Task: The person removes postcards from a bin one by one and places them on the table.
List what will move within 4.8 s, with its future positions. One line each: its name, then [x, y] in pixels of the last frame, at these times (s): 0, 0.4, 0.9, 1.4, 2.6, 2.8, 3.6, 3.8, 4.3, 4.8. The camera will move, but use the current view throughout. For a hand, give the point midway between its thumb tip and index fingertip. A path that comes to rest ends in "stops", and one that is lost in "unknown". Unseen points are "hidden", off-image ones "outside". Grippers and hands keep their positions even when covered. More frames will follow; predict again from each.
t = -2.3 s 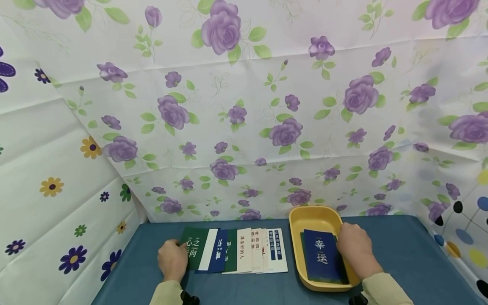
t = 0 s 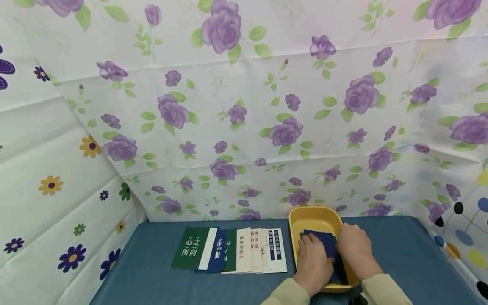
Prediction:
blue postcard with two large white characters: [324, 247] [323, 248] [326, 249] [326, 249] [318, 247] [315, 241] [267, 216] [251, 214] [217, 216] [180, 229]
left hand: [317, 241] [316, 246] [312, 243] [309, 243] [306, 239] [302, 232] [255, 207] [240, 205] [206, 207] [170, 220]

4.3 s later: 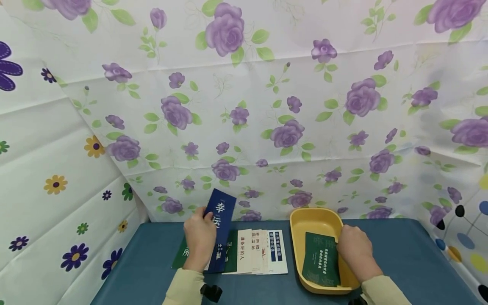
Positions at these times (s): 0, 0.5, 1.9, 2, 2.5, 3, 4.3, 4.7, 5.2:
blue postcard with two large white characters: [218, 217] [181, 229] [181, 248] stops
dark green patterned postcard with small text: [321, 259] [321, 259] [321, 259] [321, 259] [321, 259] [321, 259] [329, 258] [329, 252] [329, 253]
left hand: [208, 208] [172, 220] [169, 243] [169, 243] [173, 240] [225, 211] [314, 237] [317, 241] [316, 247]

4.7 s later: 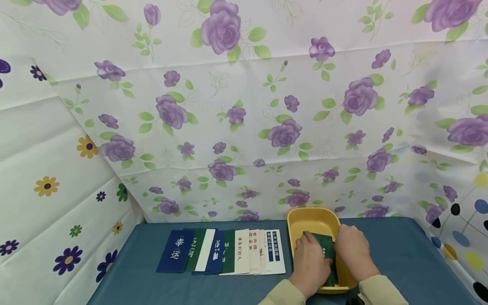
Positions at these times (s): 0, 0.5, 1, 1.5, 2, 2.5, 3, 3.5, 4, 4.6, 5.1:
dark green patterned postcard with small text: [326, 252] [326, 252] [326, 252] [326, 251] [324, 249] [324, 249] [320, 244] [303, 229] [268, 220] [199, 215] [171, 236]
left hand: [314, 241] [314, 246] [314, 249] [311, 248] [309, 244] [312, 247] [308, 239] [291, 222] [256, 209] [190, 207] [160, 226]

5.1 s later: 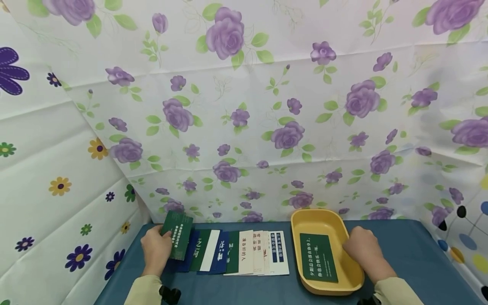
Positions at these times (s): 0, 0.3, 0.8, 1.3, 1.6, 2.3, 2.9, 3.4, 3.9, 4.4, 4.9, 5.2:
dark green patterned postcard with small text: [176, 236] [175, 244] stops
green postcard with two lines of white text: [319, 258] [319, 258] [319, 258] [319, 258] [319, 258] [319, 258] [319, 258] [319, 258] [323, 247] [323, 245] [326, 248] [329, 249]
left hand: [166, 226] [164, 233] [167, 237] [166, 242] [168, 240] [246, 206] [307, 229] [317, 242] [316, 245] [316, 250] stops

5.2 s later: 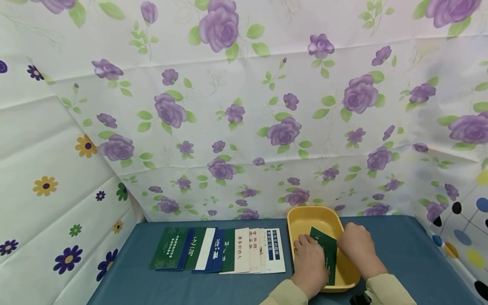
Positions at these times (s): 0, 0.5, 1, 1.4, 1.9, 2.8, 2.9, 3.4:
green postcard with two lines of white text: [326, 250] [326, 246] [327, 247] [326, 246] [307, 234] [210, 214] [193, 216] [155, 229]
left hand: [313, 249] [312, 245] [314, 245] [314, 247] [297, 228] [201, 210] [186, 213] [145, 225]

